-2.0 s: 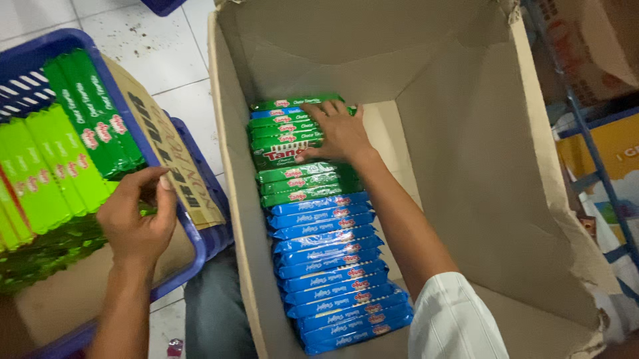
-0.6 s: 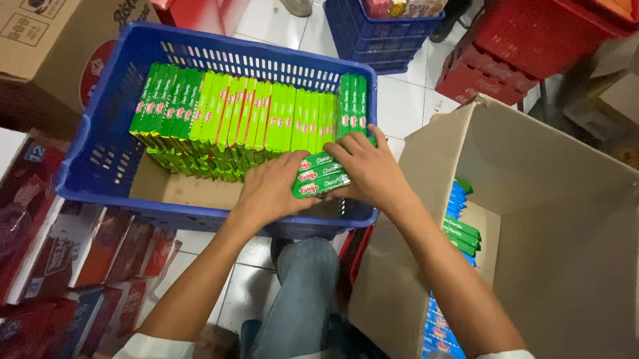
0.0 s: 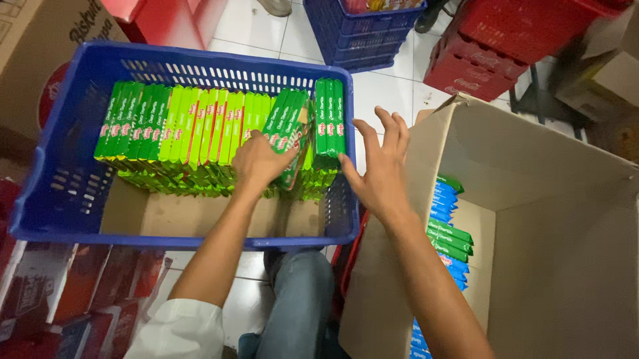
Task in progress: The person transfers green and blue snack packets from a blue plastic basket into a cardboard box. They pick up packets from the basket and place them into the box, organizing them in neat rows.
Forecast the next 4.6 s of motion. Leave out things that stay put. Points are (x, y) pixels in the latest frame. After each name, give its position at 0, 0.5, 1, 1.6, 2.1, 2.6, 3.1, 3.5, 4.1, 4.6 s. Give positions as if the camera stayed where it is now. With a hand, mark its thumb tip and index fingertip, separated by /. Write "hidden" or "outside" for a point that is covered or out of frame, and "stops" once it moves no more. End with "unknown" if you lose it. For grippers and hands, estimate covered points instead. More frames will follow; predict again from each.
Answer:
bunch of green Tango wafer packets: (285, 130) (299, 107) (302, 114) stops
bunch of green Tango wafer packets: (449, 239) (449, 239) (449, 239) (449, 239) (440, 223) (436, 228) (474, 228) (470, 239) (282, 205) (238, 123)
left hand: (298, 151)/(258, 141) (314, 134)/(285, 125) (329, 118)/(319, 103) (342, 121)/(321, 96) (340, 121)/(322, 94) (287, 131)/(286, 112) (251, 177)/(248, 154) (280, 183)/(285, 156) (280, 236)/(247, 188) (249, 141)/(210, 129)
right hand: (343, 157)/(354, 123) (336, 160)/(346, 125) (337, 165)/(348, 133) (520, 179)/(519, 173) (420, 229)/(427, 205) (408, 238)/(419, 202) (469, 248)/(495, 218) (461, 251)/(493, 163) (292, 224)/(259, 174) (346, 205)/(340, 164)

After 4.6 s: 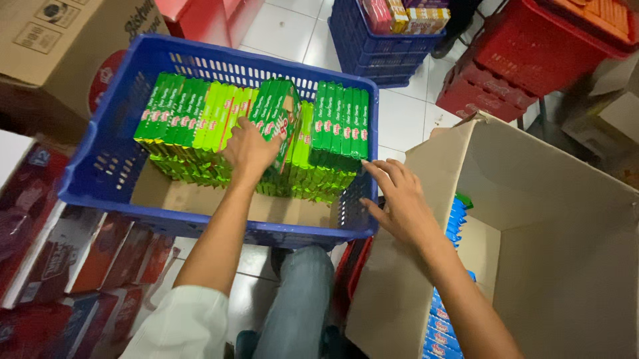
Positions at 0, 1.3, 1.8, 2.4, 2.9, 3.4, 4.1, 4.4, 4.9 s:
bunch of green Tango wafer packets: (272, 120) (302, 113) stops
single green Tango wafer packet: (464, 200) (464, 200) (464, 200) (464, 200) (458, 180) (459, 181) (523, 163) (487, 188) (454, 199)
left hand: (279, 137)/(244, 124) (343, 127)/(321, 105) (365, 143)/(345, 116) (373, 144)/(349, 115) stops
right hand: (365, 203)/(364, 165) (363, 200)/(358, 176) (467, 195)/(474, 185) (464, 202)/(463, 200) (459, 203)/(461, 201) (462, 208)/(466, 203) (505, 190)/(503, 184) (429, 226)/(437, 218) (401, 211)/(437, 195)

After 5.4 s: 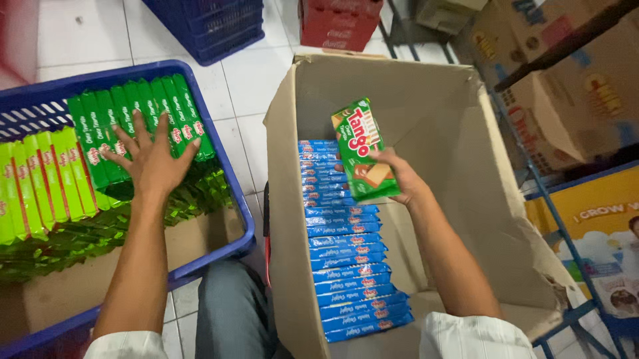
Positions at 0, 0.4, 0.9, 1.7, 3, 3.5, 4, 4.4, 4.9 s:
single green Tango wafer packet: (364, 150) (312, 160) (91, 247) (64, 140) (73, 141) (72, 148) stops
bunch of blue Tango wafer packets: (342, 219) (342, 219) (342, 219) (342, 219) (342, 219) (342, 219) (339, 217) (331, 205) (331, 208)
left hand: (199, 141)/(164, 115) (160, 167)/(154, 134) (102, 255)/(90, 221) (85, 159)/(55, 143) (108, 132)/(60, 116) (256, 191)/(244, 159) (270, 193)/(260, 172) (269, 194)/(261, 174) (269, 196)/(260, 178)
right hand: (367, 153)/(347, 148) (322, 172)/(311, 140) (126, 224)/(76, 208) (189, 217)/(161, 187) (206, 194)/(181, 160) (399, 270)/(397, 248) (366, 215)/(361, 205) (342, 187)/(344, 189) (330, 226)/(334, 190)

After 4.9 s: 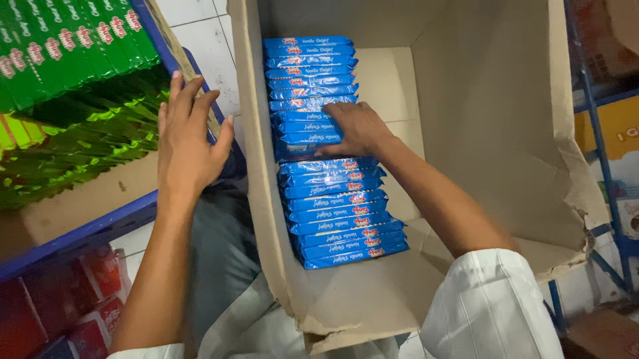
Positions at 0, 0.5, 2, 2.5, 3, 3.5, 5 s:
bunch of blue Tango wafer packets: (318, 133) (383, 101) outside outside outside outside outside
left hand: (231, 119)/(218, 96) (222, 116)/(213, 88) outside outside outside (39, 29)/outside (238, 103)/(232, 81)
right hand: (316, 154)/(324, 110) (386, 99)/(398, 79) (181, 244)/(157, 208) (201, 242)/(181, 207) (205, 239)/(181, 203) (182, 240)/(161, 206) (358, 209)/(349, 170)

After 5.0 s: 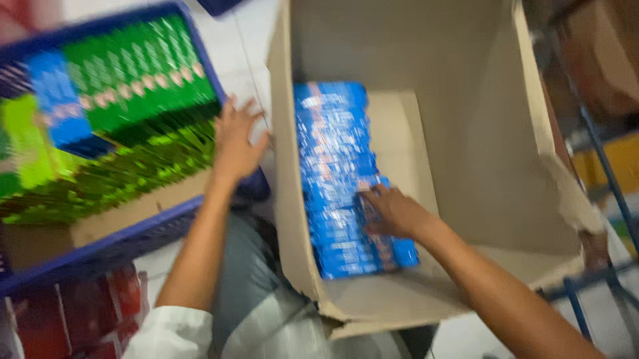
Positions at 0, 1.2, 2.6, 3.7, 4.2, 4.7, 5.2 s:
bunch of blue Tango wafer packets: (349, 202) (334, 174) (181, 167) outside (11, 135) (17, 115) (44, 120)
left hand: (267, 135)/(264, 117) (269, 128)/(267, 111) (161, 180)/(160, 147) outside (32, 130)/(2, 115) (35, 108)/outside (20, 90)/(8, 106)
right hand: (370, 228)/(361, 194) (348, 193)/(346, 150) (174, 189)/(206, 127) (225, 245)/(210, 211) (250, 253)/(235, 224) (262, 253)/(242, 223) (261, 255)/(244, 222)

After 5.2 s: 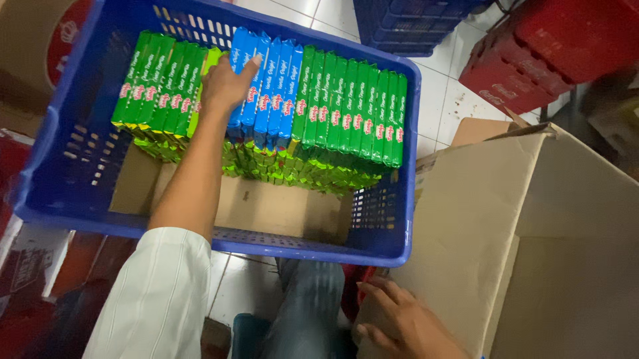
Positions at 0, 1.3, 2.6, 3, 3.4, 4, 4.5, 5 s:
bunch of blue Tango wafer packets: hidden hidden (444, 324) (435, 323) (502, 324) (587, 292) (261, 211) (167, 79)
left hand: (256, 57)/(223, 54) (334, 118)/(312, 77) (459, 205)/(451, 178) (453, 202)/(444, 180) (448, 220)/(440, 187) (471, 330)/(475, 266) (306, 217)/(246, 156) (197, 100)/(145, 47)
right hand: (362, 330)/(359, 285) (464, 343)/(470, 309) (462, 306)/(454, 290) (432, 345)/(439, 297) (503, 355)/(520, 312) (559, 297)/(598, 265) (288, 273)/(289, 200) (353, 270)/(348, 235)

